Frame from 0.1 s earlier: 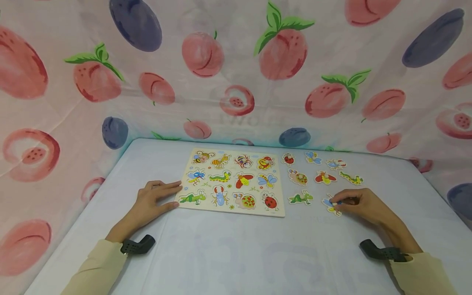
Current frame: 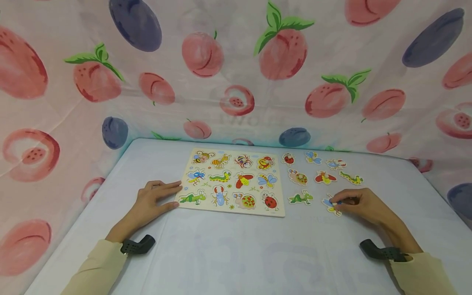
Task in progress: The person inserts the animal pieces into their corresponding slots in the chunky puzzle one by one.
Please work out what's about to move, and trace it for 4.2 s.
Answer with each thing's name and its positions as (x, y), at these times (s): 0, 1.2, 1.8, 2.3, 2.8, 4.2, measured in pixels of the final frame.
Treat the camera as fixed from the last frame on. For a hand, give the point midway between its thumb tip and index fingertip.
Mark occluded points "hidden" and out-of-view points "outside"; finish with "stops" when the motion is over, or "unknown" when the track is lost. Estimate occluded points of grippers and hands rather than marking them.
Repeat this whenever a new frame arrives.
blue fly puzzle piece: (333, 206) (312, 195) (299, 188) (284, 184) (272, 181) (239, 179)
right hand: (333, 205) (314, 193) (302, 187) (287, 182) (276, 180) (242, 177)

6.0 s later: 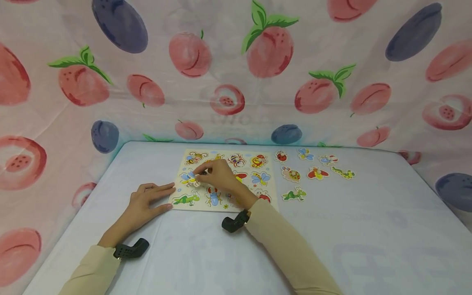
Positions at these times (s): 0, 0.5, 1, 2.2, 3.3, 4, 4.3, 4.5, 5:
right hand: (196, 176) (193, 175) (190, 176) (188, 176) (188, 176) (192, 173) (198, 172) (205, 170) (228, 164)

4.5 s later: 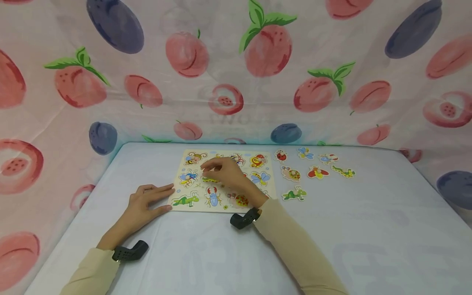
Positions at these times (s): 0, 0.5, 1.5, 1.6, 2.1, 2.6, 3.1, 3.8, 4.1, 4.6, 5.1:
right hand: (204, 171) (227, 165) (285, 163) (292, 162) (317, 159) (339, 160) (346, 167) (344, 169) (345, 168) (344, 166) (340, 165)

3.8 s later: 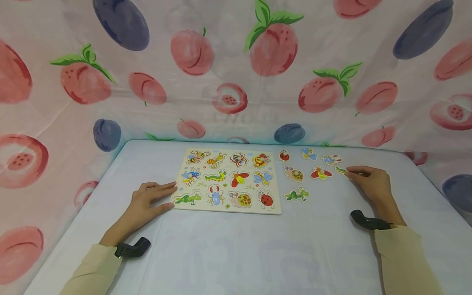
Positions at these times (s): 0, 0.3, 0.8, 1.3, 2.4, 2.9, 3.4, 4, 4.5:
green caterpillar puzzle piece: (345, 172) (345, 171) (344, 171) (341, 168) (313, 161) (299, 158) (286, 156) (268, 158) (254, 160)
right hand: (348, 170) (348, 169) (348, 168) (344, 166) (316, 160) (301, 158) (288, 156) (270, 158) (257, 159)

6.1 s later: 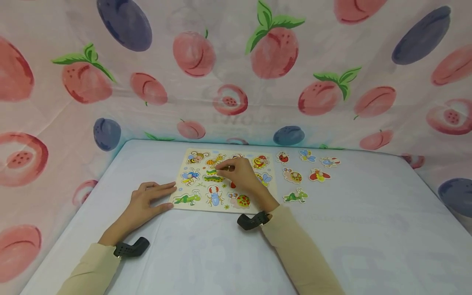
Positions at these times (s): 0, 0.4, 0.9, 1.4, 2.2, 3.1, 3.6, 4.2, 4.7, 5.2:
right hand: (217, 171) (214, 174) (213, 175) (214, 176) (214, 176) (218, 171) (235, 163) (272, 160) (303, 164) (320, 168)

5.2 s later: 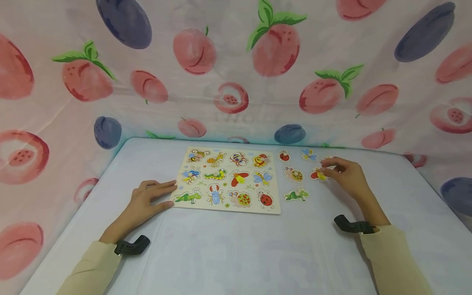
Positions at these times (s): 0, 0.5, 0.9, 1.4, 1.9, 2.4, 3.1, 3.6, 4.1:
red-winged yellow firefly puzzle piece: (320, 175) (320, 175) (321, 175) (320, 174) (317, 170) (307, 167) (288, 166) (274, 167) (260, 170)
right hand: (322, 167) (322, 171) (321, 171) (321, 170) (318, 168) (308, 164) (289, 163) (275, 163) (260, 166)

